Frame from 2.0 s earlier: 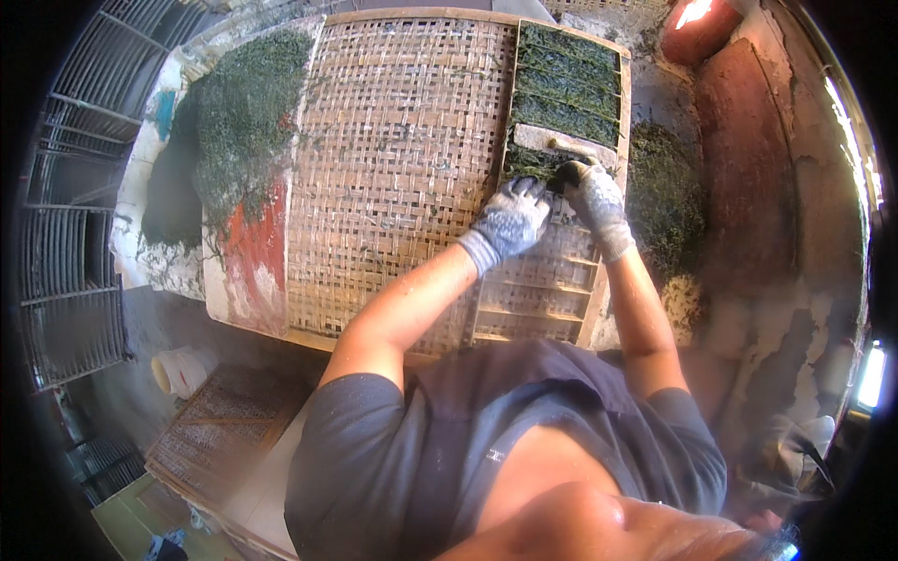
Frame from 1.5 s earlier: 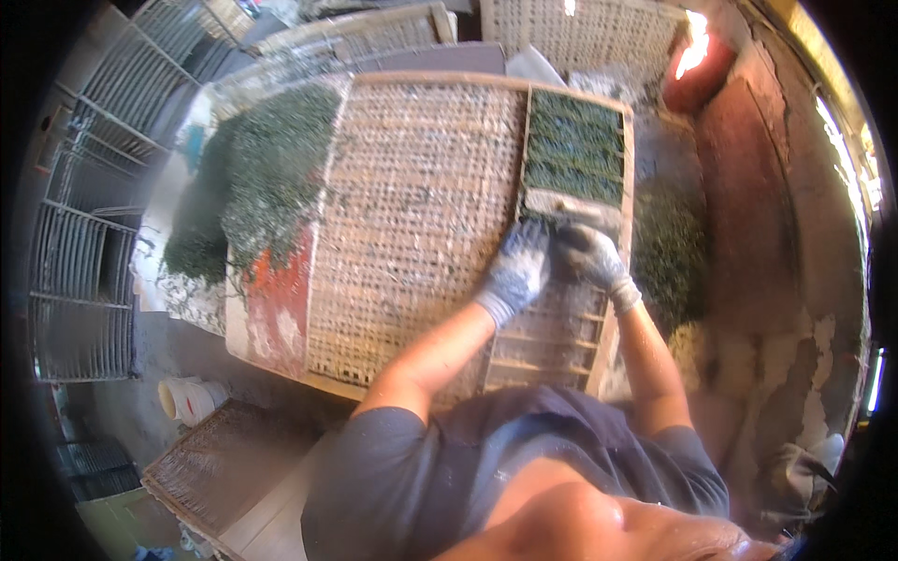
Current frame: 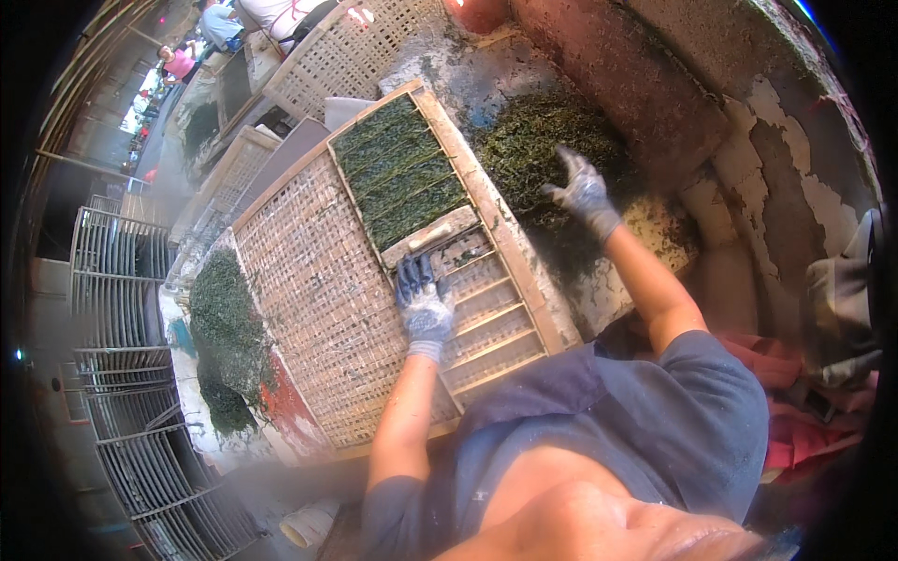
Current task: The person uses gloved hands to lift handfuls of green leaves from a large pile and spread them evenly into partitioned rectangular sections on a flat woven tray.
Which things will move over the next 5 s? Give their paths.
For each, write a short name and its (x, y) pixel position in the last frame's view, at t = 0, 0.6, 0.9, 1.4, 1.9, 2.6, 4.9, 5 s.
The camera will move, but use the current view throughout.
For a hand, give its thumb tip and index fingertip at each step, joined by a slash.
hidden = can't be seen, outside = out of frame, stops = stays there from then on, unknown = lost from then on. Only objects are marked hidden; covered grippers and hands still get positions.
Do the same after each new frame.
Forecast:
bunch of long green leaf strands: hidden (538, 178) (543, 181) (589, 110) (590, 32) outside (590, 52) (570, 48)
left hand: (446, 285)/(422, 257) (436, 295)/(418, 265) (436, 289)/(419, 260) (442, 281)/(423, 254) (451, 266)/(427, 241) (599, 207)/(587, 166) outside outside
right hand: (539, 188)/(557, 149) (552, 185)/(551, 167) (562, 179)/(555, 163) (588, 85)/(569, 58) (581, 9)/outside outside (560, 163)/(555, 134) (558, 189)/(555, 161)

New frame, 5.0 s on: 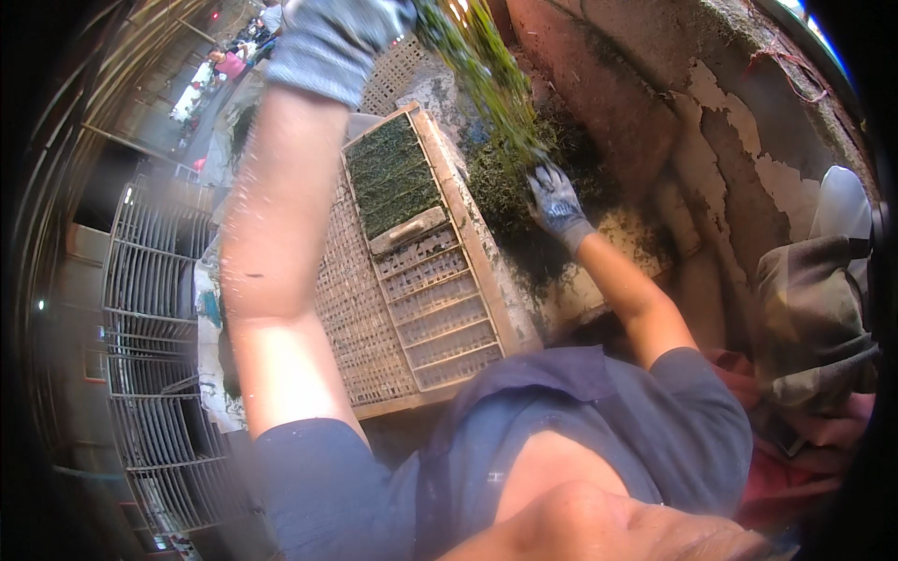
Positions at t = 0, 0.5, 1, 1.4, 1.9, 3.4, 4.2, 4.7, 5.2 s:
bunch of long green leaf strands: (481, 67) (436, 72) (420, 265) (411, 249) (422, 247) (349, 280) stops
handful of chopped green leaves: hidden hidden hidden hidden hidden hidden (268, 317) (247, 321) (204, 316)
left hand: outside outside (414, 263)/(426, 272) (355, 262)/(349, 251) (422, 270)/(407, 247) (278, 348)/(267, 358) (276, 313)/(272, 312) (253, 317)/(249, 313) (203, 317)/(199, 311)
right hand: (530, 195)/(528, 169) (575, 200)/(568, 180) (487, 206)/(479, 194) (490, 211)/(490, 208) (621, 129)/(614, 126) (424, 250)/(429, 245) stops

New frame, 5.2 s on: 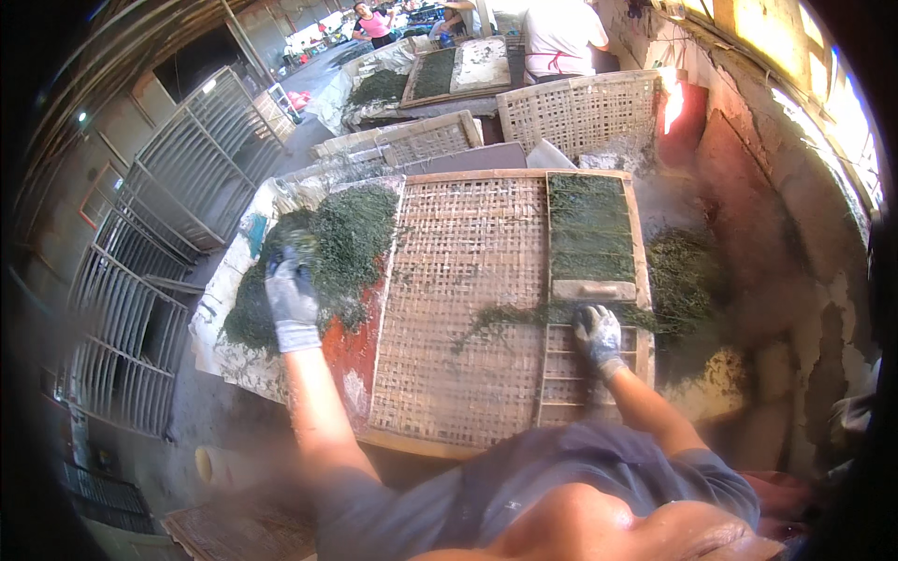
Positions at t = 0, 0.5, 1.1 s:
handful of chopped green leaves: (293, 254) (579, 305) (585, 307)
left hand: (291, 254)/(288, 242) (560, 309)/(554, 287) (567, 332)/(569, 303)
right hand: (578, 316)/(582, 312) (604, 312)/(603, 293) (601, 338)/(602, 313)

